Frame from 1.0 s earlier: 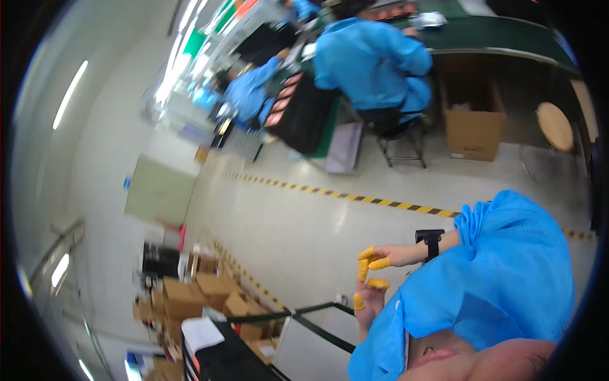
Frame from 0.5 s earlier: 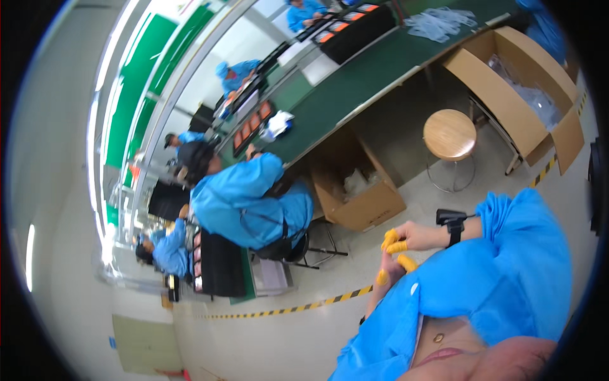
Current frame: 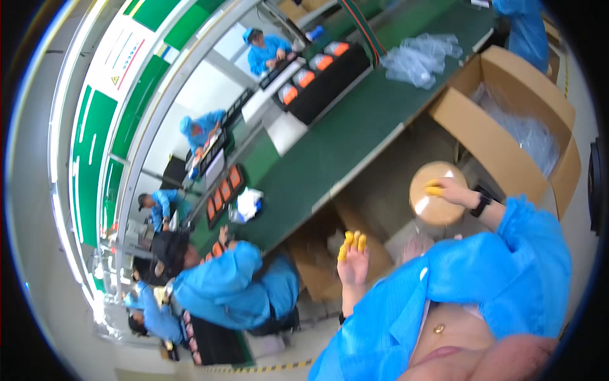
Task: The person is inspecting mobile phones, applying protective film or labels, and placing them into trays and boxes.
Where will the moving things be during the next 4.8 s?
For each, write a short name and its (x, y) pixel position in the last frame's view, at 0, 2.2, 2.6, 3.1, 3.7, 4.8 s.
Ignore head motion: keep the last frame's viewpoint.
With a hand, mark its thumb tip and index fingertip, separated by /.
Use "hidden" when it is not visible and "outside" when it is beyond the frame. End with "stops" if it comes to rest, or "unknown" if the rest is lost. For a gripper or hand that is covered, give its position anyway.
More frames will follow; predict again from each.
black foam tray: (225, 195) (280, 147) (306, 137) (343, 115) (346, 99) (346, 99)
orange smartphone: (235, 177) (296, 158) (325, 157) (341, 144) (344, 132) (338, 126)
orange smartphone: (226, 190) (276, 146) (302, 137) (338, 123) (336, 112) (336, 112)
orange smartphone: (218, 201) (265, 148) (288, 139) (323, 133) (322, 125) (322, 125)
orange smartphone: (211, 211) (256, 151) (275, 139) (308, 142) (310, 135) (310, 135)
clear phone case: hidden hidden hidden (407, 77) (412, 82) (389, 117)
left hand: (339, 252)/(349, 238) (309, 177)/(301, 171) (339, 178)/(330, 172) (372, 152)/(359, 150) (373, 139)/(359, 138) (346, 121)/(343, 120)
right hand: (430, 197)/(427, 192) (341, 149)/(343, 148) (347, 137)/(349, 138) (372, 125)/(368, 121) (415, 83)/(410, 76) (373, 112)/(368, 109)

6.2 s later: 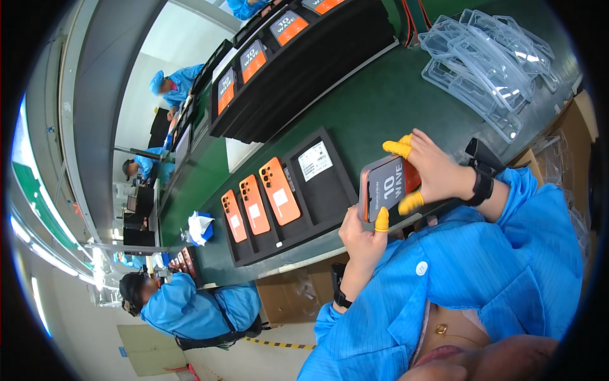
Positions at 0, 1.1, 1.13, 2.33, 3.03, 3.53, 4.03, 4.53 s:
orange smartphone: (393, 185) (351, 190) (351, 187) (335, 175) stops
orange smartphone: (280, 191) (280, 191) (280, 191) (282, 187) (404, 148) (421, 169) (395, 179) (389, 186)
clear phone case: (393, 185) (348, 188) (346, 186) hidden hidden hidden hidden hidden
clear phone case: hidden hidden hidden (429, 173) (446, 145) (419, 162) (389, 180) (385, 186)
left hand: (382, 210)/(367, 203) (378, 211)/(371, 202) (373, 211)/(366, 202) (283, 194)/(274, 201) (398, 191)/(364, 169) (406, 203)/(371, 168) (387, 204)/(366, 185) (373, 200)/(360, 189)
right hand: (401, 201)/(393, 147) (367, 206)/(363, 176) (362, 206)/(359, 177) (415, 209)/(414, 204) (402, 147)/(403, 137) (424, 185)/(408, 142) (393, 207)/(394, 144) (394, 190)/(396, 162)

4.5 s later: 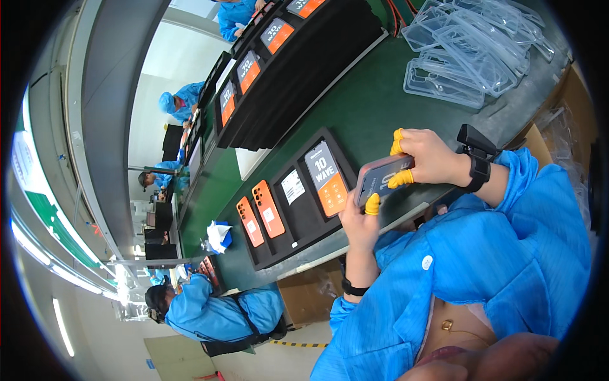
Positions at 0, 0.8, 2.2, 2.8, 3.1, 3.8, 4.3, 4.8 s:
orange smartphone: (385, 178) (311, 188) (298, 202) stops
orange smartphone: (268, 209) (268, 209) (390, 144) (403, 169) (396, 172) (401, 163) (285, 206) (278, 215)
clear phone case: (385, 178) (310, 189) hidden hidden hidden hidden hidden hidden
clear phone case: hidden hidden (441, 131) (401, 172) (396, 171) (400, 163) (283, 208) (277, 216)
left hand: (377, 194)/(363, 184) (336, 220)/(332, 209) (394, 185)/(368, 173) (414, 201)/(352, 172) (403, 195)/(381, 180) (429, 215)/(412, 188) (314, 239)/(316, 228) (276, 236)/(276, 243)
right hand: (396, 181)/(395, 154) (403, 153)/(393, 108) (397, 145)/(396, 131) (423, 192)/(399, 135) (404, 192)/(399, 133) (404, 167)/(397, 151) (413, 115)/(406, 82) (423, 91)/(419, 95)

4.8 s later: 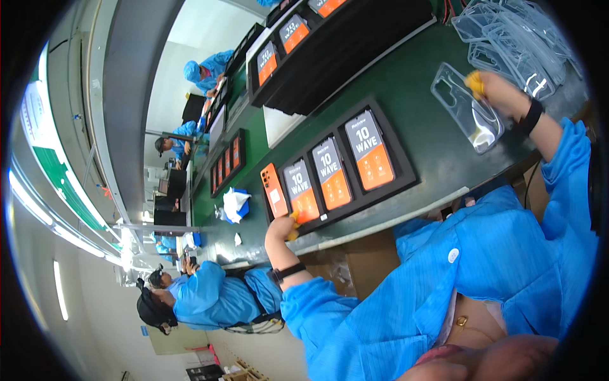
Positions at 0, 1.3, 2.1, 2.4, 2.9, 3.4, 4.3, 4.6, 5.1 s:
black foam tray: (336, 171) (336, 171) (336, 171) (336, 171) (336, 171) (324, 182) (330, 168) (278, 37) (313, 21)
orange smartphone: (369, 150) (369, 150) (369, 150) (369, 150) (369, 150) (369, 150) (370, 121) outside outside
orange smartphone: (331, 173) (331, 173) (331, 173) (331, 173) (331, 173) (331, 173) (334, 164) (283, 19) (317, 3)
orange smartphone: (301, 192) (304, 195) (304, 195) (304, 195) (304, 195) (303, 195) (300, 195) (241, 73) (282, 37)
orange smartphone: (274, 191) (465, 156) (444, 150) (444, 152) (427, 148) (280, 187) (264, 221) (206, 118) (253, 66)
clear phone case: (466, 107) (458, 144) (441, 152) (441, 154) (426, 149) (280, 187) hidden hidden hidden
left hand: (297, 214)/(295, 221) (439, 183)/(425, 139) (438, 180)/(420, 161) (431, 177)/(417, 167) (458, 208)/(437, 167) (310, 213)/(311, 207) (255, 247)/(260, 238) (203, 158)/(209, 148) (216, 114)/(227, 117)
right hand: (467, 80)/(462, 84) (485, 155)/(482, 141) (449, 178)/(453, 112) (450, 163)/(448, 128) (433, 168)/(431, 144) (373, 181)/(351, 127) (419, 131)/(415, 99) outside outside

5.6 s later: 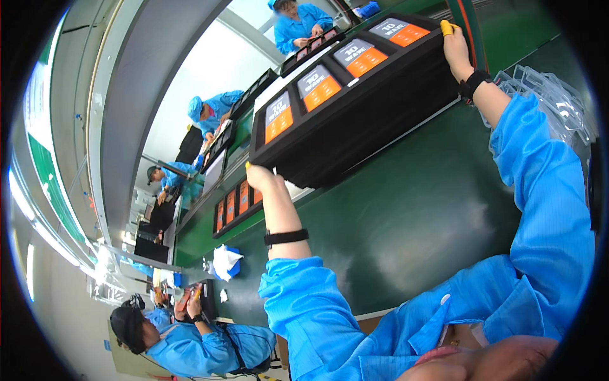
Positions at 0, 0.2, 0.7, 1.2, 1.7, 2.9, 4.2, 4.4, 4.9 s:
black foam tray: (343, 81) (354, 74) (345, 69) (335, 79) stops
orange smartphone: (361, 58) (373, 49) (363, 47) (355, 56) stops
orange smartphone: (319, 88) (332, 78) (323, 77) (295, 95) stops
orange smartphone: (278, 118) (291, 110) (283, 110) stops
orange smartphone: (257, 192) (257, 192) (257, 192) (257, 192) (257, 192) (257, 192) (258, 184) (256, 180) (249, 182)
left hand: (251, 158)/(254, 151) (265, 158)/(268, 152) (257, 155)/(257, 154) (304, 264)/(345, 216) (324, 272)/(365, 227) (311, 244)/(350, 211) (264, 194)/(260, 196) (255, 196)/(252, 196) (253, 191)/(250, 191)
right hand: (445, 25)/(447, 25) (448, 15)/(454, 18) (445, 23)/(436, 22) (373, 219)/(360, 201) (363, 239)/(355, 229) (351, 232)/(348, 226) (366, 249)/(362, 242) (370, 252)/(366, 246) (370, 250)/(367, 248)

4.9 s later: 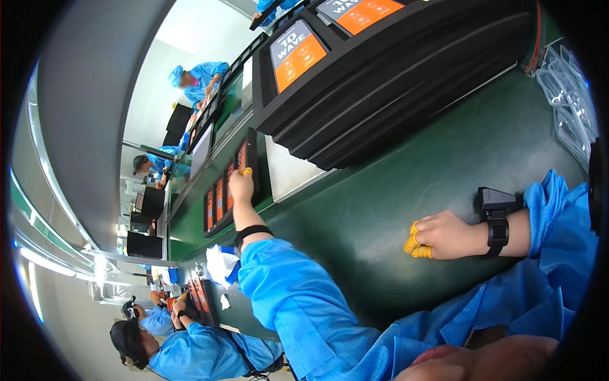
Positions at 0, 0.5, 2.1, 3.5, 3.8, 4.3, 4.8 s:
black foam tray with orange phones: (229, 186) (258, 198) (464, 262) stops
orange smartphone: (243, 159) (281, 193) (442, 206) (546, 233) (544, 245) (539, 247) (524, 240)
clear phone case: hidden hidden (542, 221) hidden (540, 247) (540, 248) (525, 240)
left hand: (249, 170)/(245, 170) (303, 223)/(286, 216) (458, 239)/(430, 230) (527, 266)/(519, 221) (539, 313)/(504, 242) (519, 275)/(516, 264) (514, 278)/(513, 260)
right hand: (415, 253)/(411, 249) (406, 245)/(403, 238) (555, 252)/(551, 244) (547, 253)/(546, 227) (538, 270)/(555, 205) (545, 263)/(550, 214) (552, 268)/(552, 240)

